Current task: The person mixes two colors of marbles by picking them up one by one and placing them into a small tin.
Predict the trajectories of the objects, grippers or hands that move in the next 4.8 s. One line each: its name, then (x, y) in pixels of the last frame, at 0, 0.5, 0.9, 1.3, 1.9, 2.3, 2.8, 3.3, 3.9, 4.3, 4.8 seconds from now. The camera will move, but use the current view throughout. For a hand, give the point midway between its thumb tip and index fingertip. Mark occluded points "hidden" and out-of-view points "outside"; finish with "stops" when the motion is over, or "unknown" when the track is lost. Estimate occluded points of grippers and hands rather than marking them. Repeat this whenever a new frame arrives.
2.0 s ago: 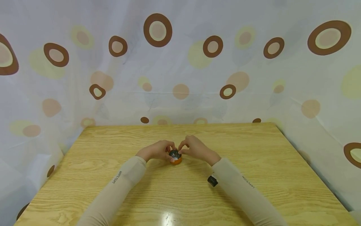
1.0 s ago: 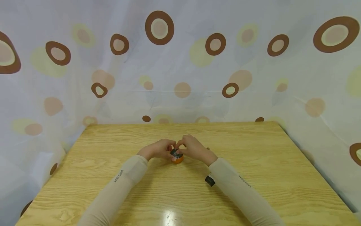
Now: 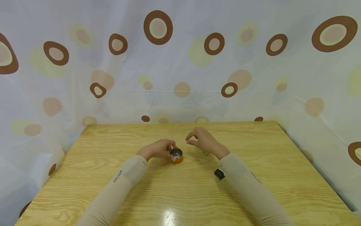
green glass marble: hidden hidden hidden hidden hidden (204, 151) (204, 149) (204, 147) (202, 144) (198, 144) (192, 145)
right hand: (190, 141) (196, 140) (201, 140) (207, 142) (211, 147) (210, 147) (210, 148) (210, 146) (206, 144) (202, 143) (196, 144)

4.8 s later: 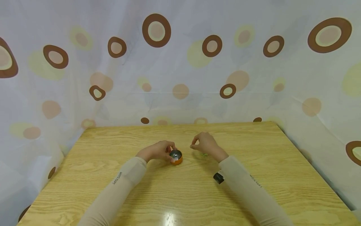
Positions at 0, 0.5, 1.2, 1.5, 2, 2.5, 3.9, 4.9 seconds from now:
green glass marble: (191, 146) (184, 149) (178, 150) (178, 151) (178, 152) hidden hidden hidden
right hand: (195, 145) (188, 147) (182, 150) (181, 150) (181, 151) (186, 148) (211, 148) (212, 151)

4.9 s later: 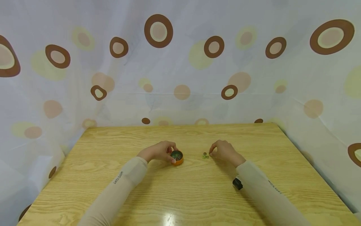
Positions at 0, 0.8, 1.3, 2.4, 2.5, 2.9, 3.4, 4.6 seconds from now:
dark amber marble: (210, 154) (209, 151) (204, 151) (190, 152) (189, 152) (185, 152) (180, 153) (178, 152)
right hand: (213, 152) (211, 150) (206, 149) (194, 150) (192, 150) (188, 151) (183, 152) (182, 151)

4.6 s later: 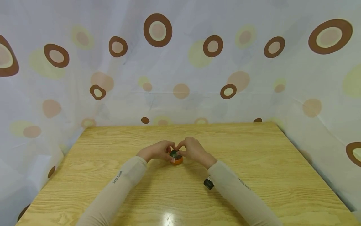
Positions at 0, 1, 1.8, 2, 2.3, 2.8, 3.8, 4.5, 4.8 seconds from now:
right hand: (181, 150) (192, 147) (201, 148) (204, 148) (206, 149) (207, 150) (210, 149) stops

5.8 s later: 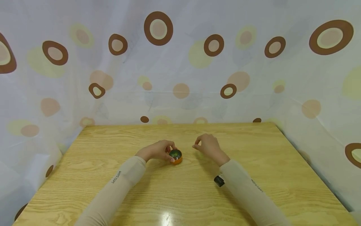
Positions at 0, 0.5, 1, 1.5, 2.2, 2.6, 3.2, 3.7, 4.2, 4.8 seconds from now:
brownish glass marble: (193, 146) (186, 146) (180, 149) (178, 150) (178, 151) hidden hidden hidden hidden hidden
right hand: (198, 145) (190, 145) (184, 148) (182, 150) (182, 150) (186, 148) (197, 144) (205, 147) (210, 151) (209, 151)

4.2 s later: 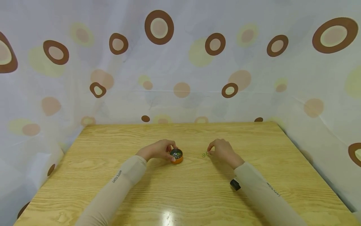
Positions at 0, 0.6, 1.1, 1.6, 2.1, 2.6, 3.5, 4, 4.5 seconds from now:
yellow-green glass marble: (208, 154) (207, 153) (208, 153) (206, 149) (202, 148) (194, 146) (180, 150) (179, 151) hidden
right hand: (211, 150) (210, 151) (212, 150) (210, 148) (205, 147) (197, 145) (184, 150) (183, 151) (187, 149)

